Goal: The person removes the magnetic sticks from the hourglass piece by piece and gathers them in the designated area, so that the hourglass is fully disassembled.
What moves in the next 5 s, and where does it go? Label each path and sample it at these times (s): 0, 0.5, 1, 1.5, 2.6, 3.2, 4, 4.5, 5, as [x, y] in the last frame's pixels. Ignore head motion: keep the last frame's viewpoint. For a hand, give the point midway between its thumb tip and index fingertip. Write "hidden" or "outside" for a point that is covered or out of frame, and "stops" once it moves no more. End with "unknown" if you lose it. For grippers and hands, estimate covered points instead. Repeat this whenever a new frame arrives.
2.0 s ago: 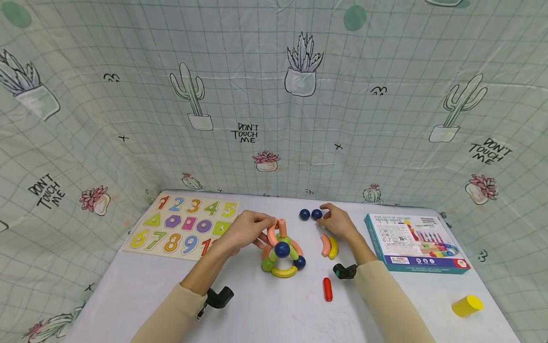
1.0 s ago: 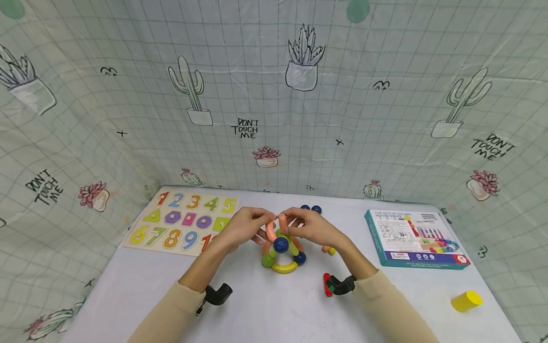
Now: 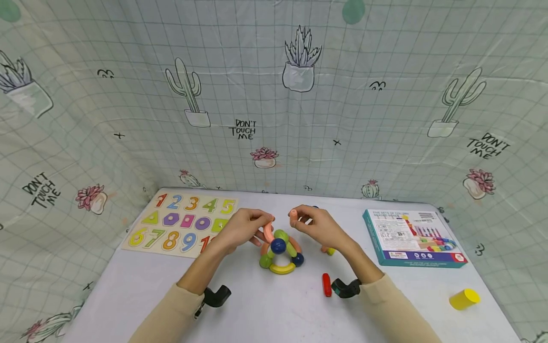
pink straight magnetic stick: [294, 218] [322, 237] [337, 279] [335, 283] stops
pink curved magnetic stick: [268, 232] [268, 231] [270, 232] [270, 233] [272, 232] [270, 229] [281, 211] [290, 212] [287, 215]
dark blue magnetic ball: [278, 246] [278, 246] [278, 246] [278, 246] [278, 246] [274, 246] [270, 226] [271, 215] [272, 214]
right hand: [292, 219] [319, 233] [335, 270] [332, 272] [310, 230] [276, 218] [290, 210] [295, 213] [289, 214]

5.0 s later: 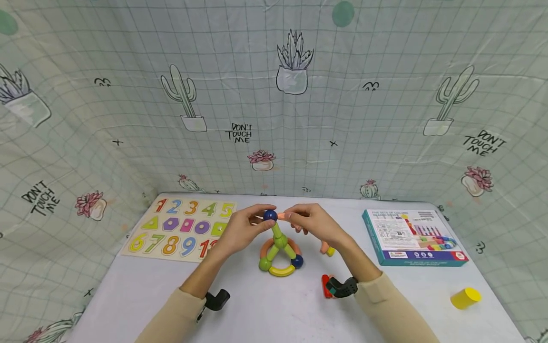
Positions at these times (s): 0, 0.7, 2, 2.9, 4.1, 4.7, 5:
pink curved magnetic stick: [284, 216] [285, 217] [330, 224] [337, 243] stops
dark blue magnetic ball: [270, 216] [270, 217] [271, 219] [271, 218] [278, 217] stops
left hand: [277, 214] [278, 216] [279, 218] [278, 218] [283, 215] [288, 226] [287, 233]
right hand: [286, 216] [286, 216] [330, 221] [336, 236] [303, 215] [283, 218] [283, 217]

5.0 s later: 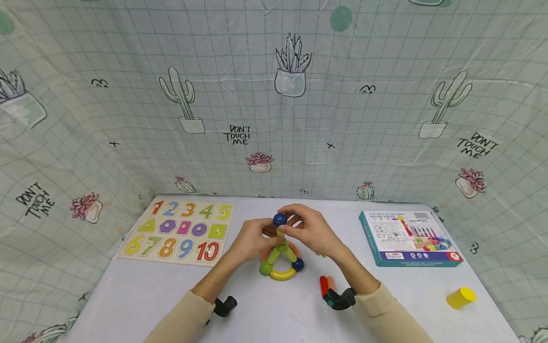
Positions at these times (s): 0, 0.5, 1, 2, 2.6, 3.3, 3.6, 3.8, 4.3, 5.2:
dark blue magnetic ball: [280, 220] [296, 203] [322, 210] [322, 214] stops
light green straight magnetic stick: [281, 234] [273, 234] [273, 234] [273, 234] [273, 234] [273, 234] [272, 234] [270, 235] [271, 236] [291, 221]
right hand: [282, 218] [298, 203] [323, 206] [326, 209] [326, 210] [312, 203] [277, 232] [273, 238] [274, 239] [292, 216]

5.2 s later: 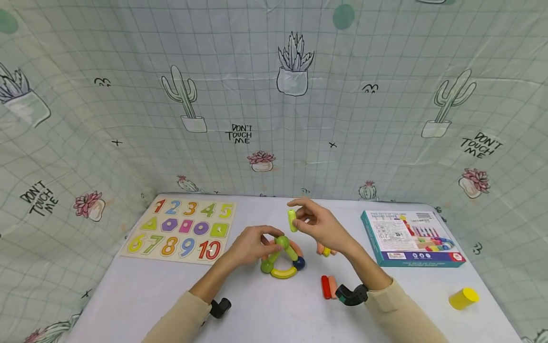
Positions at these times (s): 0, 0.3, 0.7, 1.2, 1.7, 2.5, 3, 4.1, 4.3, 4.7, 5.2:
light green straight magnetic stick: [293, 220] [317, 242] [340, 277] [340, 287] stops
right hand: [294, 215] [316, 237] [337, 269] [340, 276] [336, 266] [285, 242] stops

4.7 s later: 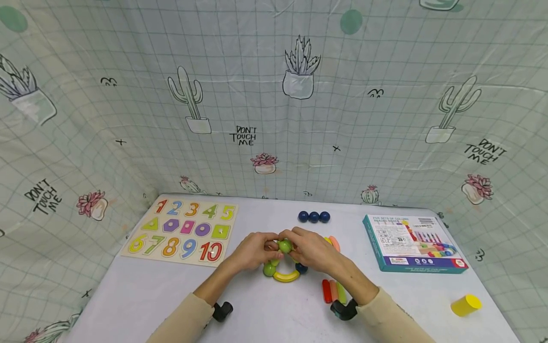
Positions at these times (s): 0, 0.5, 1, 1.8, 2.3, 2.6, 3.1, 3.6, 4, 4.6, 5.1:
green magnetic ball: [285, 246] [286, 247] [288, 246] [292, 243] [291, 242] [294, 238] [328, 216] [338, 217] stops
right hand: [286, 246] [287, 246] [288, 246] [292, 245] [292, 243] [294, 240] [327, 216] [338, 216] stops

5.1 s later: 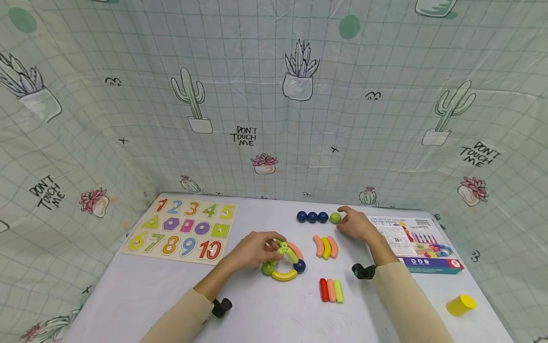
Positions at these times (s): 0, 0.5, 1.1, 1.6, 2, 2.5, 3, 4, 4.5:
light green straight magnetic stick: [291, 255] [291, 255] [292, 255] [291, 256] [295, 256] [297, 255] [326, 260] [345, 287] [345, 289]
right hand: [338, 218] [337, 216] [297, 253] [294, 257] [298, 257] [298, 258] [325, 263] [348, 285] [348, 286]

